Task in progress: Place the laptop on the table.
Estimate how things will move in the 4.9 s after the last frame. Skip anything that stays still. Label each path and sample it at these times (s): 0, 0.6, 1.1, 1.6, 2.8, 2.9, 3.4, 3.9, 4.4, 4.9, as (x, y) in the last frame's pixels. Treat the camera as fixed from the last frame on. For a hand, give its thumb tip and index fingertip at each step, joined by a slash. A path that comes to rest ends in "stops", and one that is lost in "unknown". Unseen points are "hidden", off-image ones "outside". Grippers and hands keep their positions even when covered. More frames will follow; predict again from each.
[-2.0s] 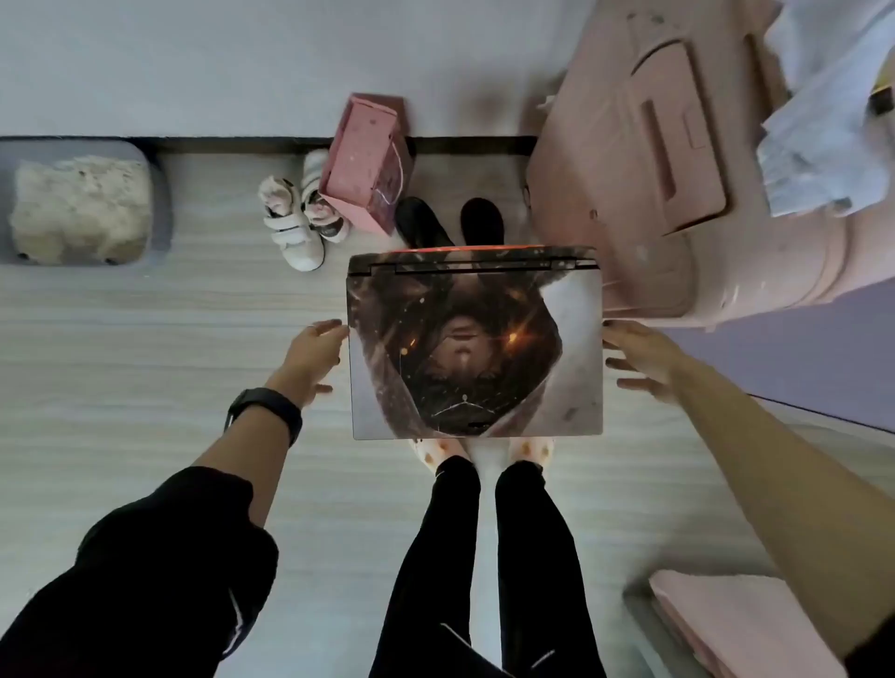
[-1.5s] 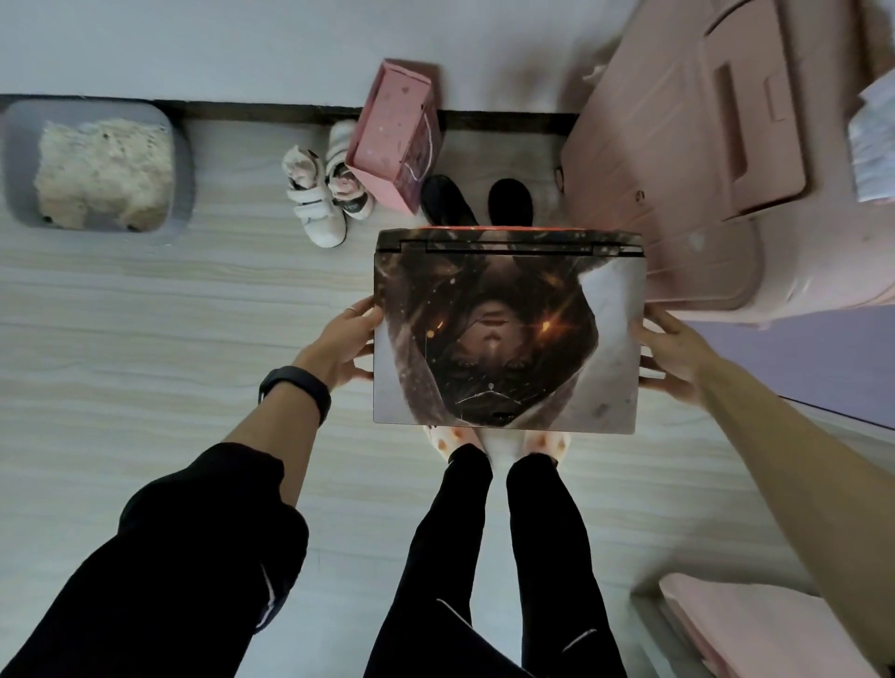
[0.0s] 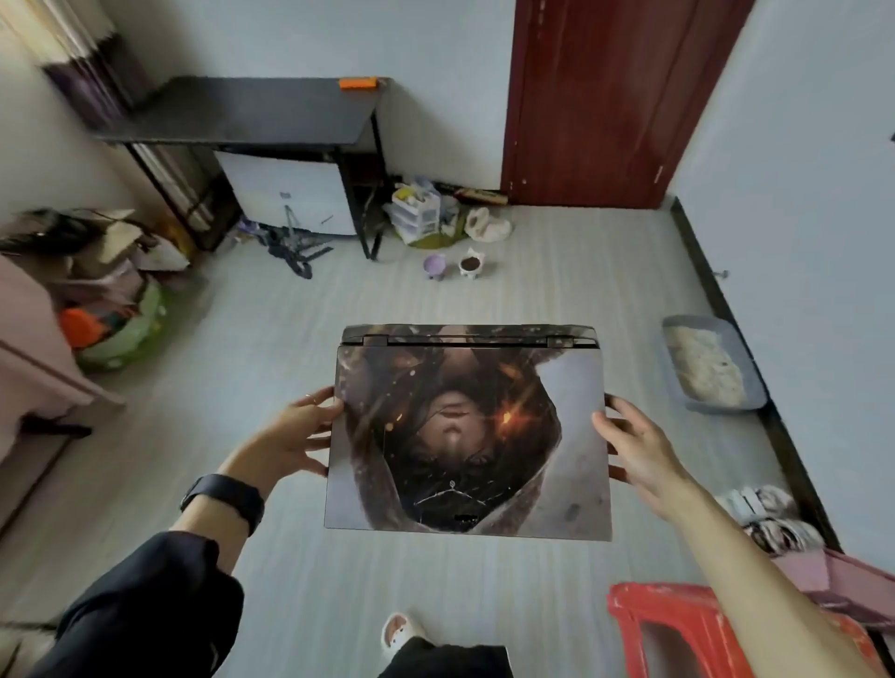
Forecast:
laptop with printed portrait lid: (468, 433) (220, 291) (186, 168) (151, 107) (172, 67) (175, 67) (204, 71) (217, 63) (212, 54) (210, 56)
left hand: (343, 407)/(346, 391) (109, 308)/(110, 302) (95, 189)/(94, 191) (84, 127)/(88, 126) (149, 89)/(153, 93) (155, 90)/(159, 96) (188, 98)/(191, 106) (200, 88)/(200, 96) (202, 94)/(197, 93) (196, 111)/(197, 95)
right hand: (595, 413)/(590, 397) (329, 254)/(327, 247) (267, 143)/(264, 141) (224, 95)/(226, 88) (231, 86)/(242, 91) (234, 89)/(244, 95) (256, 96)/(266, 103) (267, 92)/(276, 99) (255, 94)/(270, 102) (250, 111)/(267, 108)

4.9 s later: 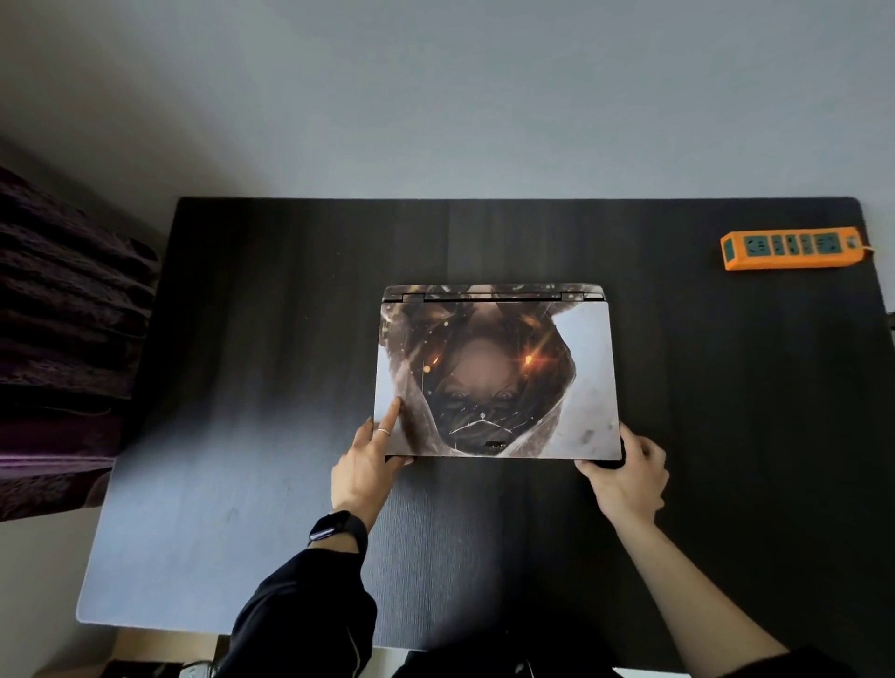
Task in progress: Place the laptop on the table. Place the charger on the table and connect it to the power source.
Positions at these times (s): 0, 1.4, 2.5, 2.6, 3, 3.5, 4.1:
left hand: (405, 456)/(393, 396) outside outside outside outside outside outside
right hand: (578, 462)/(614, 428) outside outside outside outside outside outside

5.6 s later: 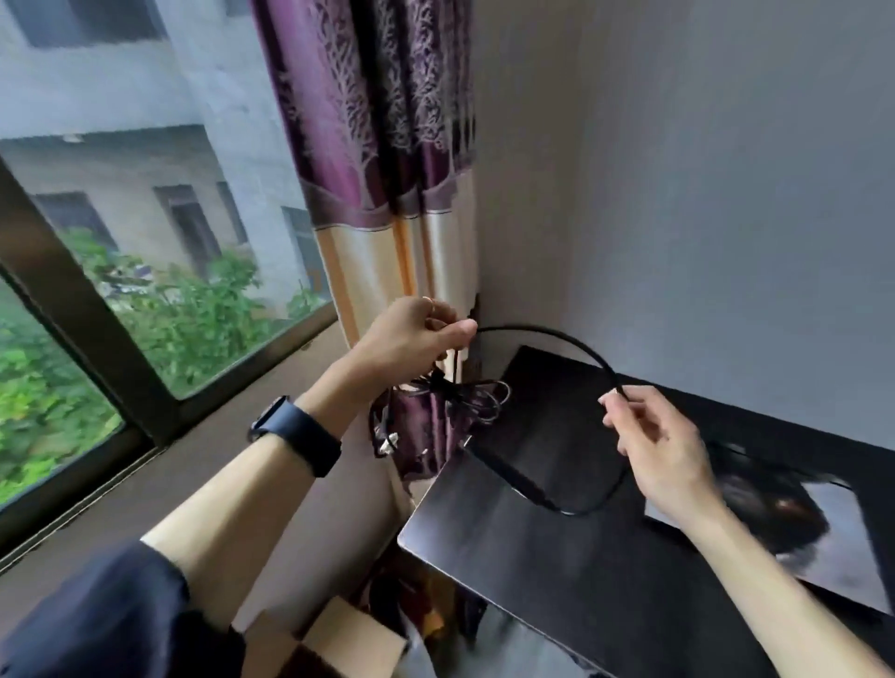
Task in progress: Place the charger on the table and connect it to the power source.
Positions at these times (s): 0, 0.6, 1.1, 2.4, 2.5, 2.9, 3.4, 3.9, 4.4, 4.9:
black laptop charger with cables: (506, 470) outside (857, 484) (832, 413) (828, 413) (817, 409) (816, 413) (826, 418) (821, 415) (827, 408)
left hand: (477, 321)/(467, 340) (855, 421)/(836, 434) (875, 369)/(839, 366) (730, 460)/(728, 457) (702, 475)/(690, 469) (679, 506)/(662, 506) (714, 495)/(695, 475) (751, 497)/(729, 468) (758, 543)/(729, 536) (739, 516)/(718, 528)
right hand: (612, 399)/(603, 406) outside outside (879, 594)/outside (835, 591)/(867, 567) (722, 587)/(723, 583) (841, 628)/(837, 630) (849, 581)/(846, 584) (764, 494)/(765, 494) (855, 445)/(843, 458)

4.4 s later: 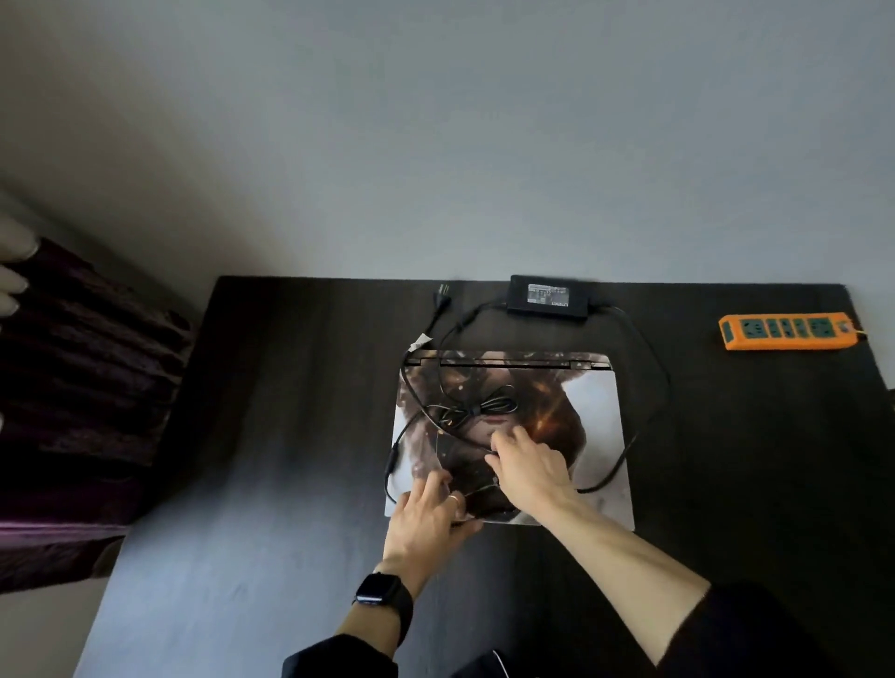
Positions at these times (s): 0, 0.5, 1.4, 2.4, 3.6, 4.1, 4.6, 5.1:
laptop with printed portrait lid: (509, 436) (509, 436) (509, 436) (509, 436) (508, 424) (510, 414) (507, 416) (512, 410)
black laptop charger with cables: (547, 298) (546, 295) (579, 302) (548, 303) (546, 299) (547, 291) (546, 293) (546, 300)
left hand: (483, 519)/(462, 505) (461, 492)/(442, 514) (570, 399)/(573, 394) (467, 351)/(466, 343) (542, 380)/(505, 362) (555, 384)/(514, 358) (553, 381)/(510, 358) (540, 378)/(508, 361)
right hand: (486, 447)/(495, 433) (558, 380)/(550, 394) (786, 594)/(815, 600) (542, 351)/(527, 345) (539, 332)/(533, 325) (537, 327)/(524, 323) (534, 358)/(523, 329) (531, 365)/(523, 338)

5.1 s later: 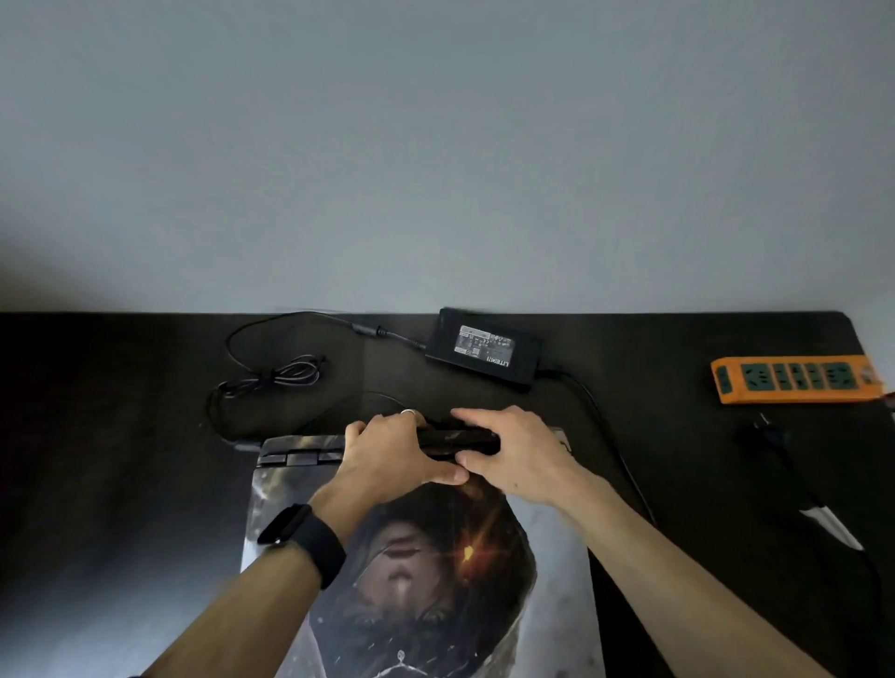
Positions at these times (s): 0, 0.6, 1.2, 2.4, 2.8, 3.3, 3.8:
laptop with printed portrait lid: (417, 566) outside stops
black laptop charger with cables: (484, 347) (485, 348) (485, 348) (529, 351) (526, 352) (544, 354) (569, 353)
left hand: (473, 473)/(431, 437) (457, 474)/(425, 433) (714, 503)/(698, 469) (775, 377)/(756, 357) (749, 387)/(734, 371) (764, 377)/(760, 357) (796, 382)/(778, 372)
right hand: (461, 451)/(451, 405) (486, 469)/(485, 440) (884, 553)/outside (828, 397)/(850, 379) stops

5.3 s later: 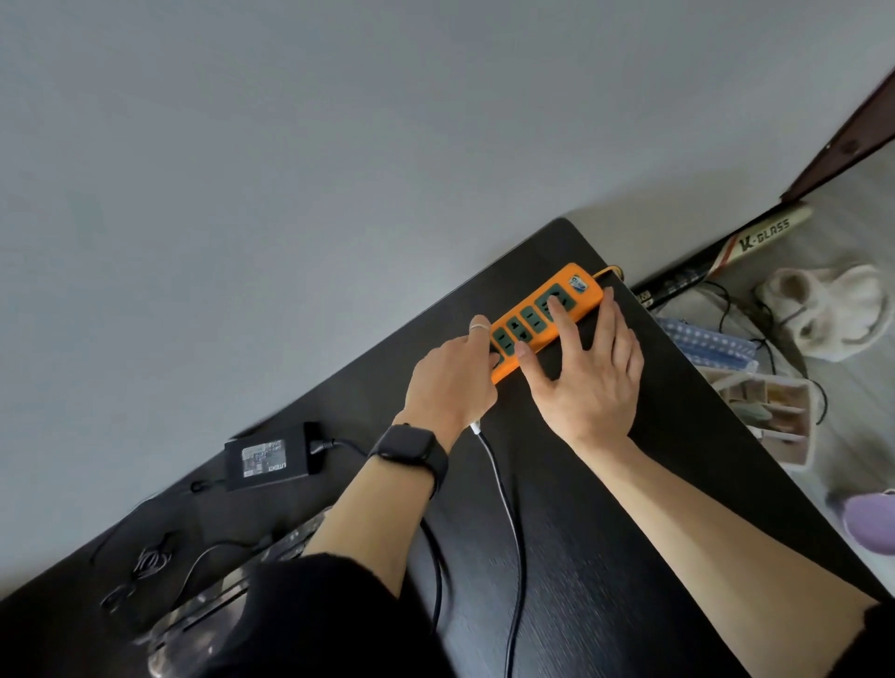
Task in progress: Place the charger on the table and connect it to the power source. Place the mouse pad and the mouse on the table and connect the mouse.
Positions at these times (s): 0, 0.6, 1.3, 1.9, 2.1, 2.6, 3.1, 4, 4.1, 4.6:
black laptop charger with cables: (268, 457) (276, 456) (252, 492) (177, 573) (163, 587) (214, 552) (214, 552) hidden hidden hidden
left hand: (494, 351)/(482, 330) (482, 295)/(485, 321) (419, 408)/(411, 391) outside outside outside outside outside outside outside
right hand: (527, 345)/(561, 300) (526, 346)/(559, 301) (528, 398)/(558, 347) outside (493, 636)/(514, 611) outside outside outside outside outside

